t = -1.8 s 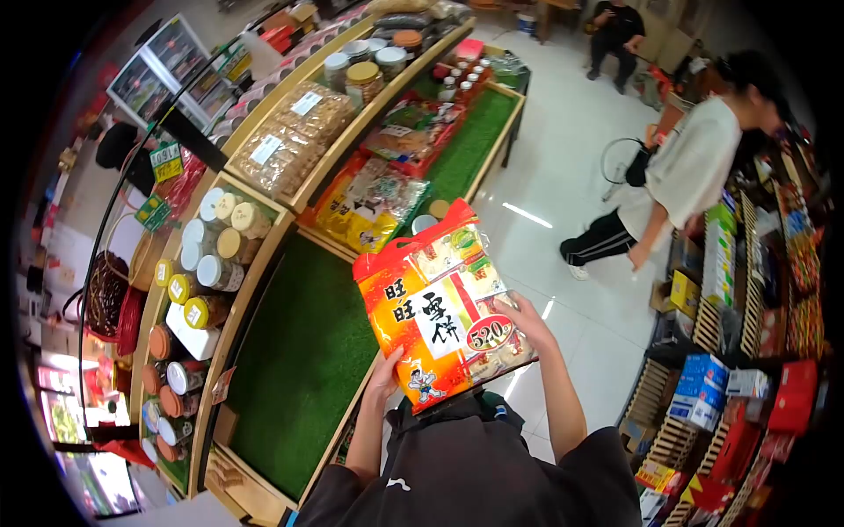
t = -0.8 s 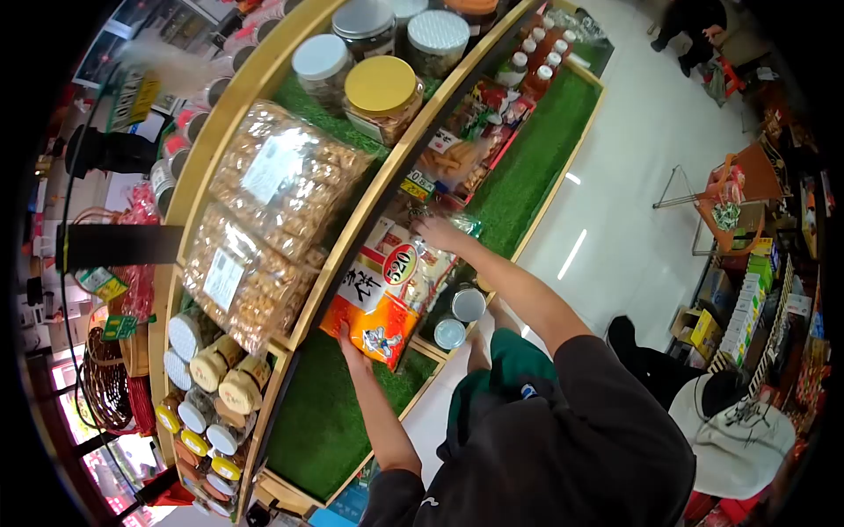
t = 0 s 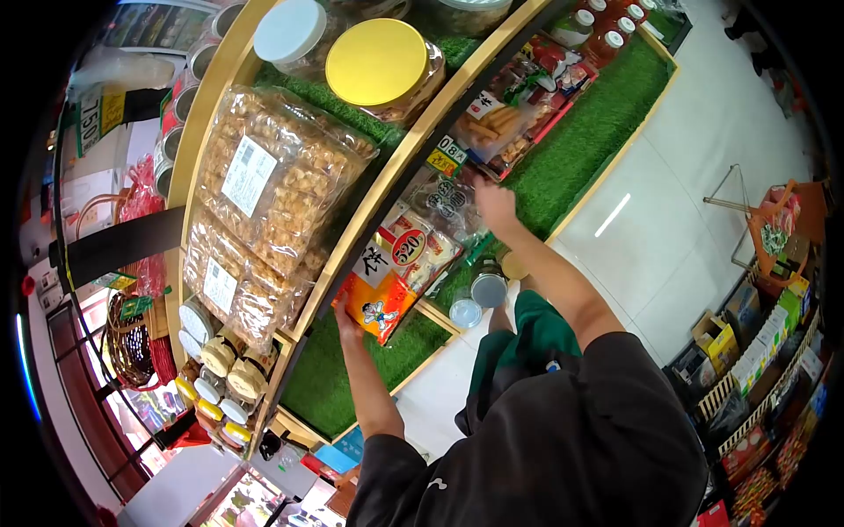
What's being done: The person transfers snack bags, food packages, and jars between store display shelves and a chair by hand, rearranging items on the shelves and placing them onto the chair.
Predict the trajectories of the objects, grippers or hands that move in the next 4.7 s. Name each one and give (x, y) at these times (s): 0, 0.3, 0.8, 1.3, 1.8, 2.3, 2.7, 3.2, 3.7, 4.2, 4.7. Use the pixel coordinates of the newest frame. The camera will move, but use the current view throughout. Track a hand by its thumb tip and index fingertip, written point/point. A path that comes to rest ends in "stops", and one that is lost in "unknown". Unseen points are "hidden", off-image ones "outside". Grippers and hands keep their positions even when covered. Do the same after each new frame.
orange rice cracker bag: (390, 266) (378, 280) (379, 281) (397, 268) (409, 245) (407, 242) (404, 251) stops
clear snack bag with green trim: (447, 204) (451, 207) (447, 198) (430, 216) (441, 205) stops
small jar with gold lid: (513, 265) (513, 265) (513, 265) (513, 265) (513, 265) (513, 265) (512, 269) (511, 275) (510, 281) (535, 284) (521, 265)
left hand: (345, 294)/(350, 284) (334, 311)/(338, 300) (337, 313)/(342, 304) (363, 271)/(369, 263) (386, 236)/(388, 229) (399, 250)/(377, 253) (474, 304)/(459, 290) (477, 328)/(459, 306) (484, 334)/(464, 317) (501, 304)/(479, 299) (542, 264)/(513, 262)
right hand: (476, 208)/(477, 177) (452, 235)/(469, 183) (463, 219)/(465, 173) (440, 236)/(448, 188) (432, 222)/(441, 173) (440, 234)/(430, 197) (501, 282)/(503, 256) (493, 304)/(499, 272) (498, 298)/(504, 270) (635, 247)/(633, 237) (663, 172)/(656, 168)

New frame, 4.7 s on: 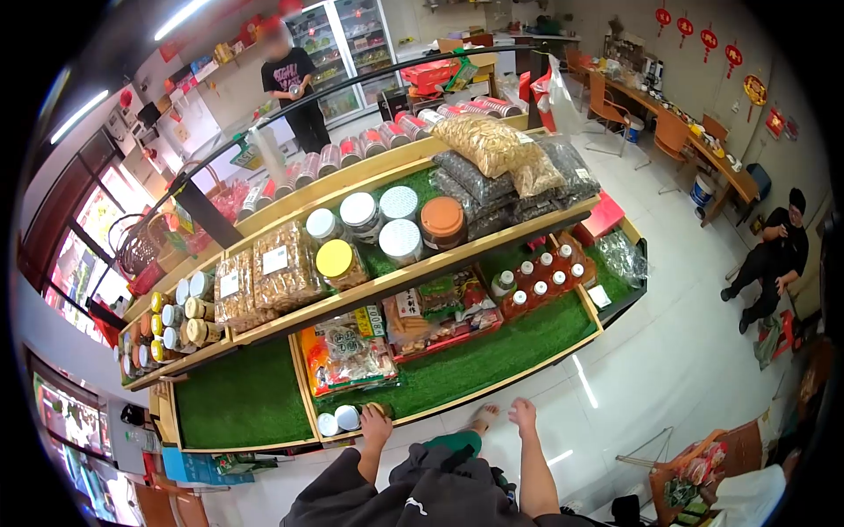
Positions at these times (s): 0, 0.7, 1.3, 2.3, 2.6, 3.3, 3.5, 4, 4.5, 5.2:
left hand: (387, 418)/(369, 406) (449, 345)/(433, 342) (479, 337)/(462, 324) (482, 341)/(471, 328) (463, 387)/(452, 386) (378, 410)/(356, 419) (385, 408)/(356, 417) (389, 414)/(360, 418) (384, 415)/(366, 421) (412, 449)/(408, 457)
right hand: (517, 402)/(517, 400) (536, 296)/(537, 301) (546, 291)/(541, 301) (487, 315)/(488, 330) (484, 317)/(481, 331) stops

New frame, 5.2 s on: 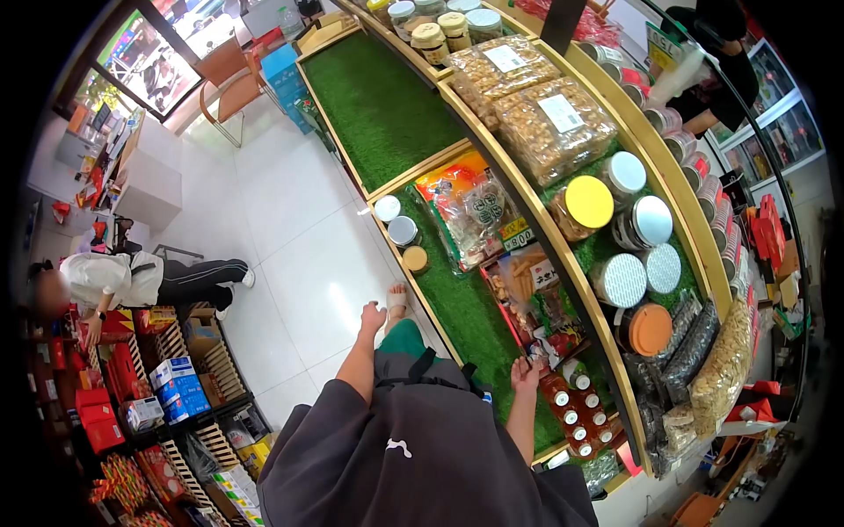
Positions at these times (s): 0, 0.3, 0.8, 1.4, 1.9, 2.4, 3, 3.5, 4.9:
small jar with white lid: (386, 208) (386, 208) (391, 204) (349, 203) (300, 214) (224, 213) (197, 171) (198, 135) (226, 99)
left hand: (385, 307)/(376, 302) (374, 237)/(370, 239) (401, 204)/(386, 196) (355, 198)/(348, 199) (285, 204)/(296, 207) (208, 208)/(217, 209) (183, 164)/(193, 171) (190, 129)/(197, 133) (209, 99)/(211, 101)
right hand: (537, 359)/(524, 358) (514, 351)/(498, 349) (434, 268)/(434, 271) (348, 201)/(364, 190) (291, 202)/(300, 210) (216, 202)/(224, 210) (189, 159)/(198, 168) (191, 123)/(200, 130) (223, 95)/(225, 92)

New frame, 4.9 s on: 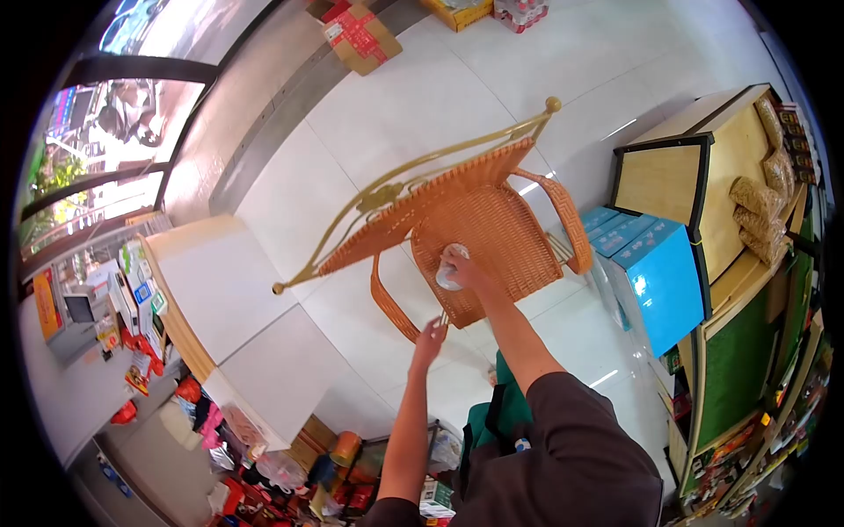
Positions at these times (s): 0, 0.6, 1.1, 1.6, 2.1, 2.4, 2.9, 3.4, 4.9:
left hand: (440, 327)/(440, 319) (459, 327)/(457, 312) (459, 389)/(458, 377) (477, 422)/(473, 412) (619, 487)/(617, 480) (626, 482)/(626, 475) (667, 441)/(665, 434) (681, 472)/(679, 466) (708, 488)/(707, 481)
right hand: (447, 275)/(441, 254) (473, 282)/(478, 263) (580, 418)/(584, 410) (559, 470)/(560, 466) (557, 501)/(555, 496) (545, 498)/(541, 493) (606, 505)/(603, 501) (639, 496)/(637, 492) (705, 488)/(708, 477)

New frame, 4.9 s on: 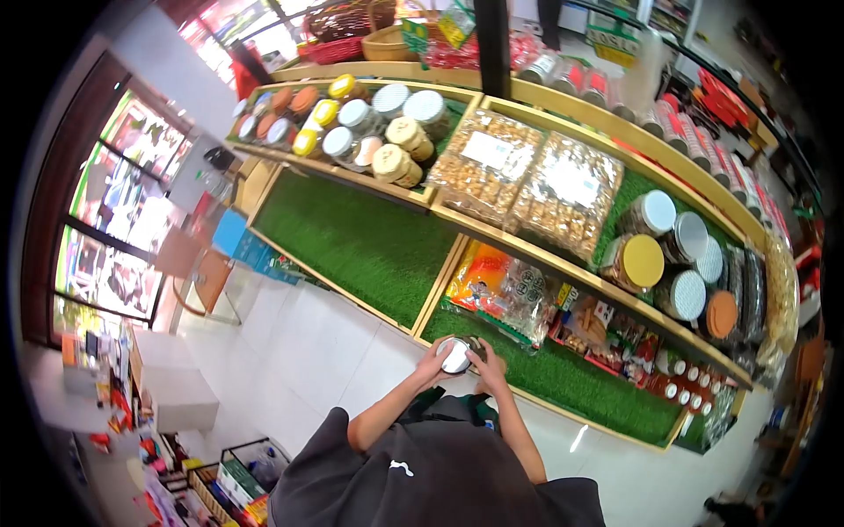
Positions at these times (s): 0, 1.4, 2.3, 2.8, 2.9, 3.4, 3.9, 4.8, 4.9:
jar with silver lid: (454, 356) (250, 345) (192, 297) (189, 277) (191, 273) (195, 265) stops
left hand: (451, 344)/(454, 339) (235, 342)/(245, 342) (184, 293)/(191, 295) (184, 273)/(190, 278) (185, 268)/(191, 273) (194, 281)/(198, 282) (186, 282)/(190, 282) (200, 309)/(205, 309) (208, 314)/(213, 315)
right hand: (466, 355)/(479, 340) (236, 336)/(249, 334) (184, 291)/(194, 291) (182, 271)/(192, 271) (185, 268)/(194, 267) (191, 260)/(197, 259) (189, 265)/(196, 262) (232, 381)/(236, 383) (229, 384)/(235, 386)

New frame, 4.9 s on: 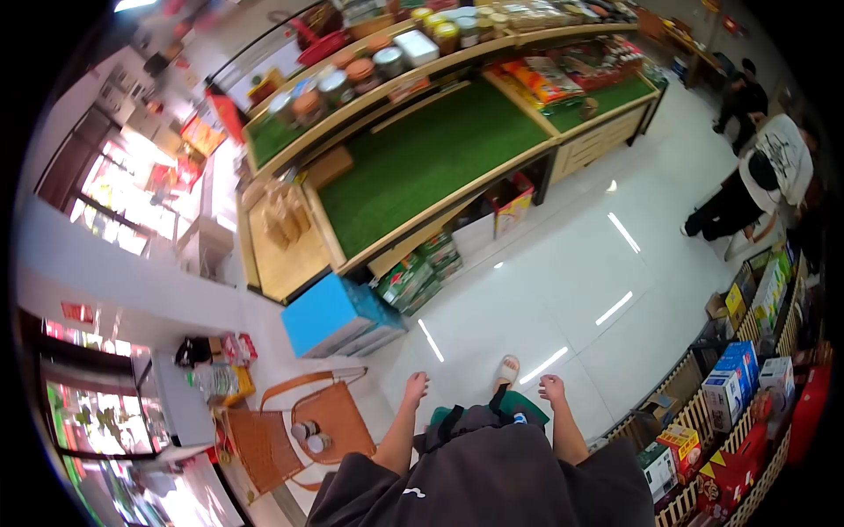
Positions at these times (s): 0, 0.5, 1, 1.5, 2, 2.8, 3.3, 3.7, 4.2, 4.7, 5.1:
small jar with gold lid: (589, 107) (589, 107) (589, 107) (589, 107) (589, 107) (584, 102) (592, 104) (576, 112) (579, 178) (526, 219) (461, 237)
left hand: (421, 374)/(422, 375) (529, 284)/(524, 284) (548, 218)/(543, 225) (590, 147)/(587, 155) (581, 107)/(576, 118) (582, 98)/(576, 100) (590, 98)/(585, 106) (574, 115)/(572, 123) (585, 178)/(581, 192) (530, 223)/(527, 231) (461, 243)/(463, 247)
right hand: (541, 377)/(543, 376) (616, 308)/(612, 310) (652, 269)/(649, 275) (648, 184)/(645, 189) (613, 108)/(611, 114) (587, 101)/(586, 106) (593, 104)/(594, 108) (577, 106)/(575, 109) (578, 170)/(564, 179) (521, 209)/(517, 220) (454, 229)/(460, 235)

